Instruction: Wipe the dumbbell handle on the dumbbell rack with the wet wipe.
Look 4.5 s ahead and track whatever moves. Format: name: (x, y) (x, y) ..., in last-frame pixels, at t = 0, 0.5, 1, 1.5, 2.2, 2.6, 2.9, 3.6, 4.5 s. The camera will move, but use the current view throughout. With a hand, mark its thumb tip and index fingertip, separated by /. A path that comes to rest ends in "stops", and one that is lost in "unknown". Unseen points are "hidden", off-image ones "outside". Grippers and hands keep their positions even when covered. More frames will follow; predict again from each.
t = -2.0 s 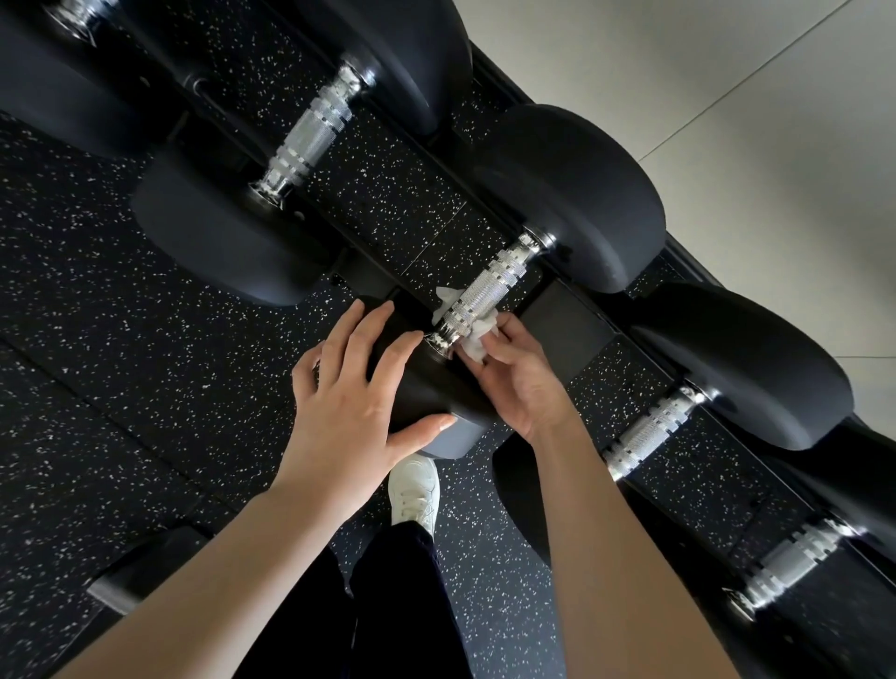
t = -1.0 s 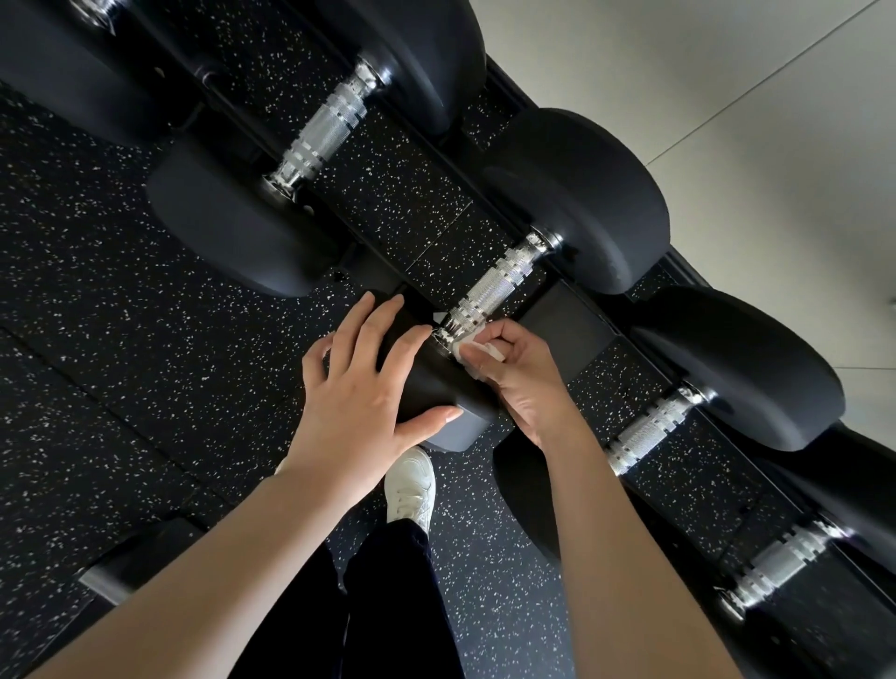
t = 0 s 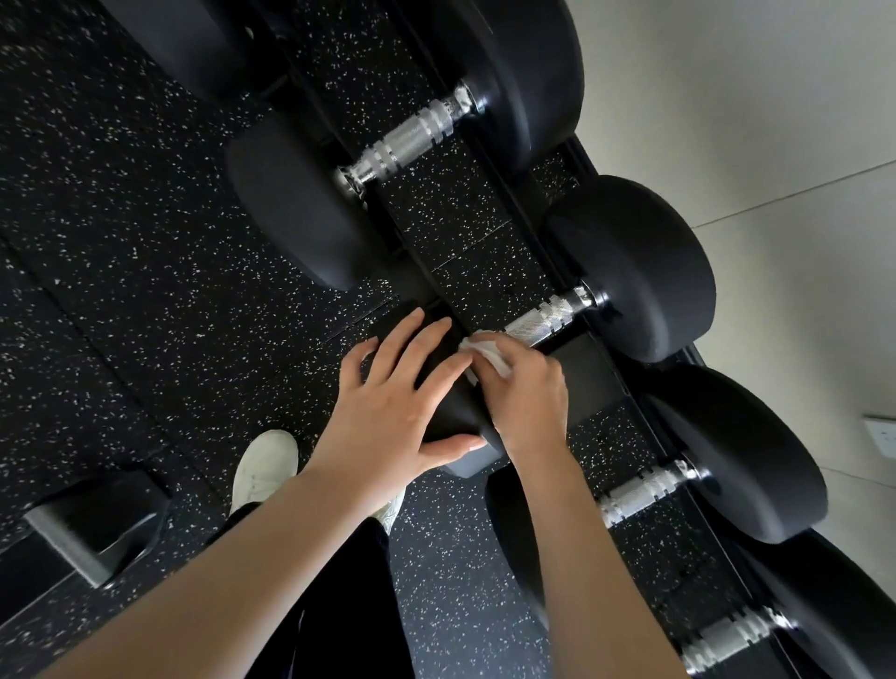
white wet wipe: (486, 356) (537, 311) (562, 307) (514, 290) (454, 97) (432, 112) (380, 153) (376, 180) (467, 111)
left hand: (471, 431)/(457, 356) (471, 431)/(455, 357) (473, 431)/(453, 361) (436, 330)/(409, 262) (326, 196)/(321, 148) (327, 194)/(324, 151) (329, 195)/(325, 145) stops
right hand: (468, 345)/(466, 334) (527, 295)/(534, 291) (554, 291)/(557, 284) (501, 276)/(501, 267) (460, 78)/(471, 85) (422, 105)/(431, 98) (358, 149)/(368, 144) (361, 188)/(374, 189) (460, 109)/(468, 111)

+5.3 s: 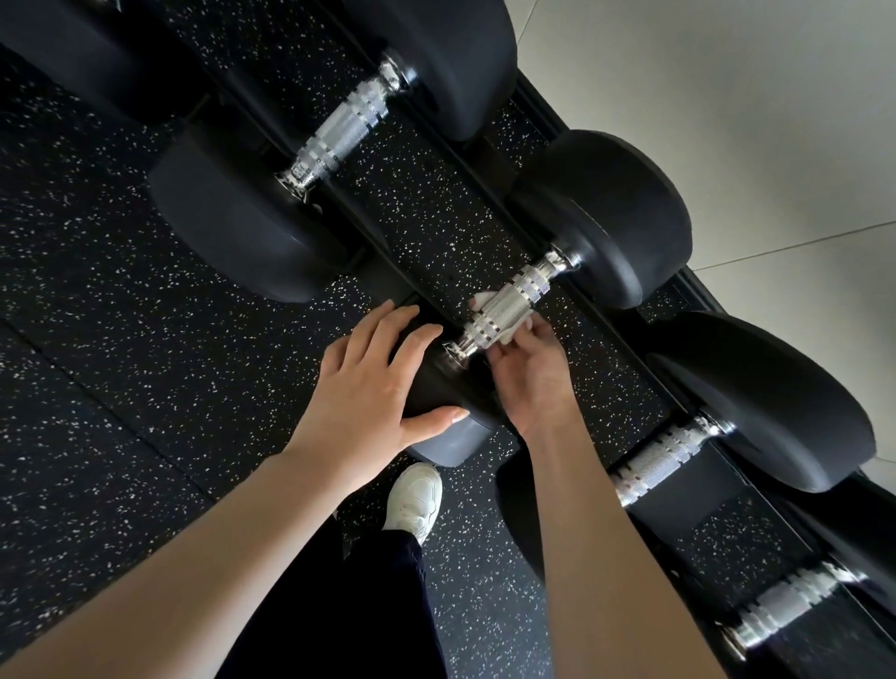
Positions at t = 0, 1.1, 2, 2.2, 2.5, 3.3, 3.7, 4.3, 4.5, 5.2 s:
white wet wipe: (501, 319) (485, 350) (453, 331) (453, 338) (457, 326) (534, 242) (505, 287) (363, 118) (373, 67) (341, 148)
left hand: (457, 404)/(433, 332) (457, 403)/(432, 330) (458, 404)/(428, 329) (460, 402)/(419, 322) (460, 402)/(422, 319) (460, 402)/(420, 321) (463, 405)/(420, 331) (292, 203)/(261, 143) (259, 197)/(238, 148) (263, 206)/(253, 154)
right hand: (506, 319)/(501, 307) (472, 367)/(478, 343) (448, 322)/(457, 328) (436, 332)/(448, 326) (439, 318)/(452, 318) (532, 238)/(528, 234) (507, 281)/(516, 290) (367, 114)/(384, 126) (377, 71)/(388, 81) (340, 139)/(350, 145)

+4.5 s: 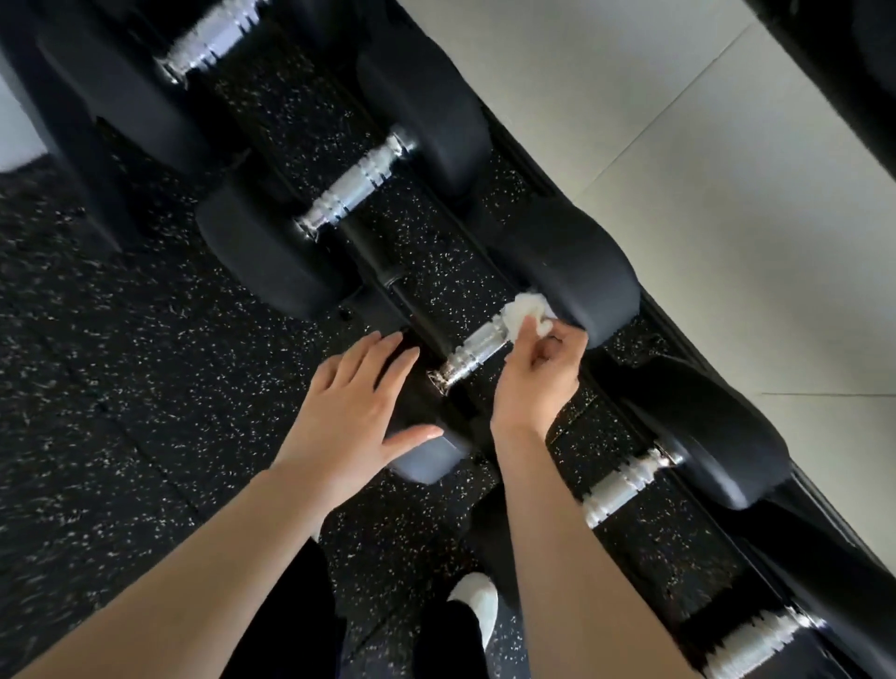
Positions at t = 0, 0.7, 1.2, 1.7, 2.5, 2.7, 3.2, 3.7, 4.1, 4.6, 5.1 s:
white wet wipe: (528, 315) (484, 357) (455, 389) (495, 353) (493, 305) (478, 324) (459, 390) (443, 358) (438, 356) (467, 328) (503, 296)
right hand: (531, 318)/(540, 327) (485, 351)/(491, 354) (447, 394)/(452, 390) (488, 360)/(494, 351) (521, 324)/(498, 319) (495, 347)/(481, 328) (448, 398)/(457, 386) (429, 364)/(432, 369) (423, 371)/(428, 366) (455, 331)/(465, 333) (505, 285)/(508, 288)

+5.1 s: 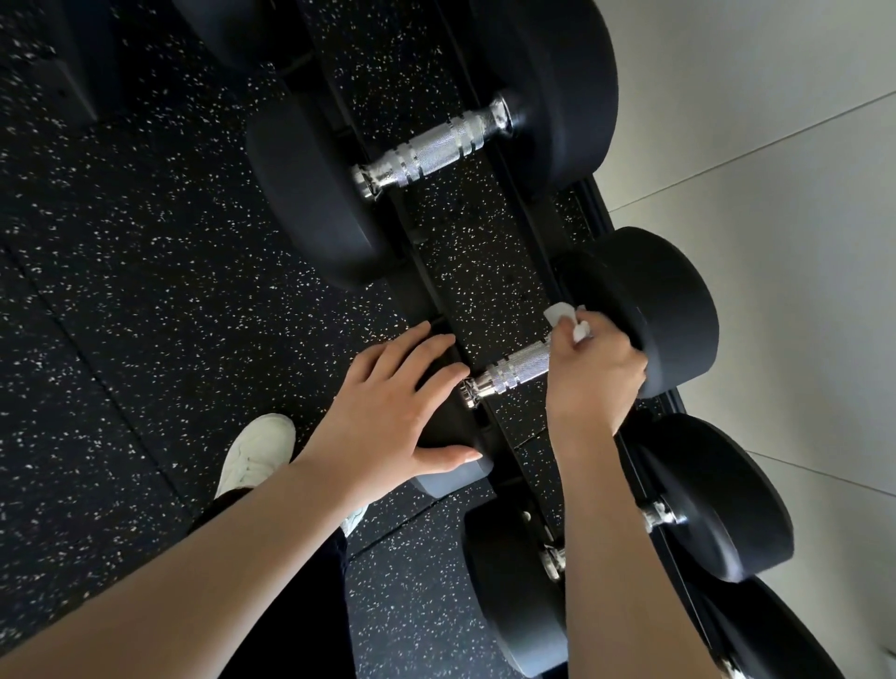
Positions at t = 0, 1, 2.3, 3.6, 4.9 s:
white wet wipe: (567, 321) (514, 383) (499, 111) (432, 172) (435, 154)
left hand: (473, 443)/(458, 368) (470, 437)/(437, 340) (344, 211)/(350, 139) stops
right hand: (575, 312)/(572, 312) (506, 374)/(502, 382) (500, 109)/(504, 114) (416, 176)/(429, 179) (435, 157)/(447, 177)

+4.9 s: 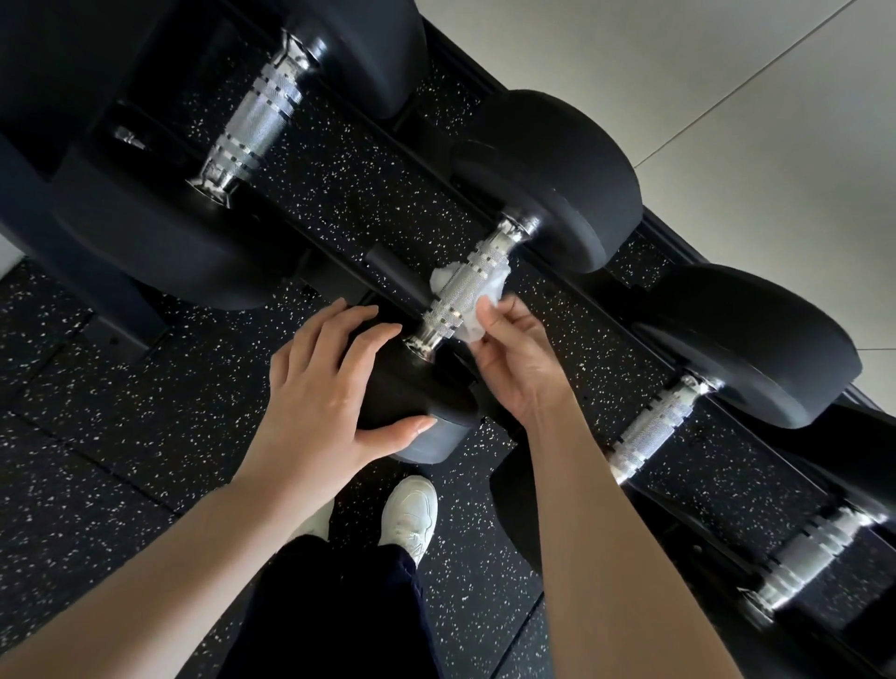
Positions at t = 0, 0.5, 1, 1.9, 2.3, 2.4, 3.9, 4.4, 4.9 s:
white wet wipe: (469, 300) (449, 346) (421, 316) (440, 279) (476, 229) (482, 223) (269, 45) (280, 48) (206, 162)
left hand: (424, 415)/(394, 330) (426, 412)/(395, 333) (429, 413)/(387, 327) (426, 408)/(380, 321) (427, 408)/(380, 321) (427, 409)/(380, 322) (156, 240)/(164, 179) (168, 244)/(164, 165) (170, 245)/(162, 166)
right hand: (472, 305)/(489, 312) (433, 354)/(458, 355) (415, 332)/(430, 329) (420, 270)/(437, 273) (476, 212)/(487, 218) (481, 204)/(490, 211) (271, 61)/(280, 60) (287, 46)/(298, 60) (197, 173)/(220, 180)

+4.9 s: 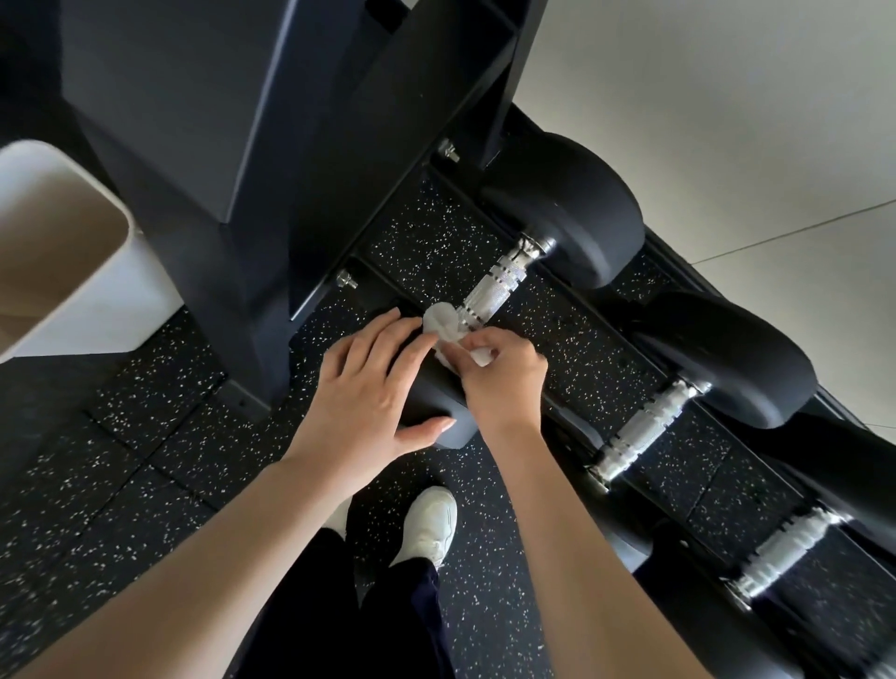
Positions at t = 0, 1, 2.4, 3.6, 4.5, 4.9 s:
white wet wipe: (451, 330) (536, 257) (471, 335) (445, 320) (499, 247) (511, 243)
left hand: (445, 413)/(423, 337) (446, 411)/(424, 341) (445, 412)/(428, 342) (445, 412)/(406, 324) stops
right hand: (447, 342)/(458, 343) (525, 259)/(540, 268) (468, 350)/(481, 351) (424, 318)/(424, 314) (500, 250)/(502, 247) (506, 230)/(510, 228)

